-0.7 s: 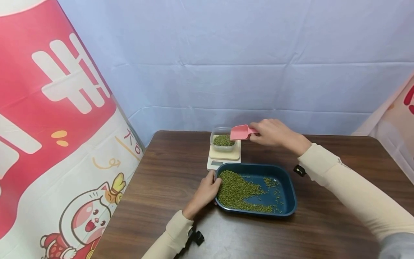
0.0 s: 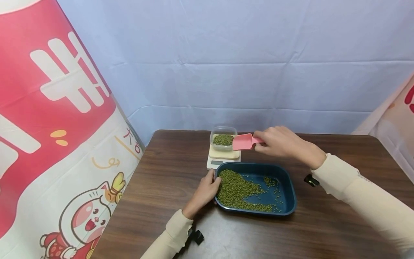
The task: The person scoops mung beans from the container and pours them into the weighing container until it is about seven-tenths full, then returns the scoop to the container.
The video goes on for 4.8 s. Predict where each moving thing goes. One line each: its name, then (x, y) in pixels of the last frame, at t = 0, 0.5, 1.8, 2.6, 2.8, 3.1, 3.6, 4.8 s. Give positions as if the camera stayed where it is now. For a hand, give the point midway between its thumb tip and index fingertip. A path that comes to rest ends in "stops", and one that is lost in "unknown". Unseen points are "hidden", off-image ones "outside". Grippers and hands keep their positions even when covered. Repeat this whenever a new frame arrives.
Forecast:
pink plastic scoop: (244, 142) (247, 149) (262, 166) (266, 172) (267, 172) (267, 174) (265, 178) (256, 177)
right hand: (265, 145) (268, 152) (280, 165) (282, 171) (282, 172) (281, 174) (279, 177) (271, 177)

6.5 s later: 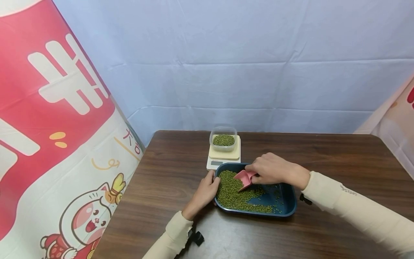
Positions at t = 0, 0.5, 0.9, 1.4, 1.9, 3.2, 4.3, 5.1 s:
pink plastic scoop: (245, 178) (243, 179) (240, 180) (237, 183) (233, 186) (232, 188) (232, 188) (234, 183)
right hand: (259, 177) (255, 177) (253, 178) (249, 180) (245, 185) (245, 188) (246, 186) (251, 183)

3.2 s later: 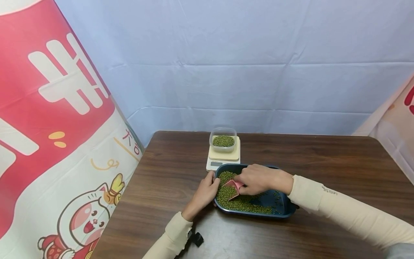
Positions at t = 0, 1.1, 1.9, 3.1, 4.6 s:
pink plastic scoop: (232, 189) (232, 188) (234, 184) (238, 176) (240, 157)
right hand: (245, 188) (246, 187) (251, 183) (258, 178) (260, 160)

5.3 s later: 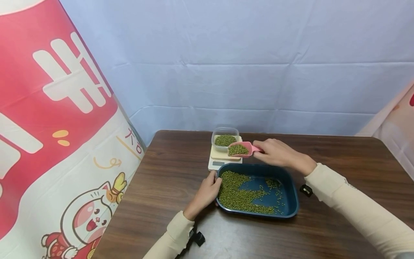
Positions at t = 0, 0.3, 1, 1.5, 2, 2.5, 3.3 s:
pink plastic scoop: (241, 149) (242, 147) (244, 141) (243, 138) (241, 135) (239, 134) (236, 134)
right hand: (261, 154) (262, 151) (262, 146) (262, 143) (259, 140) (256, 138) (252, 137)

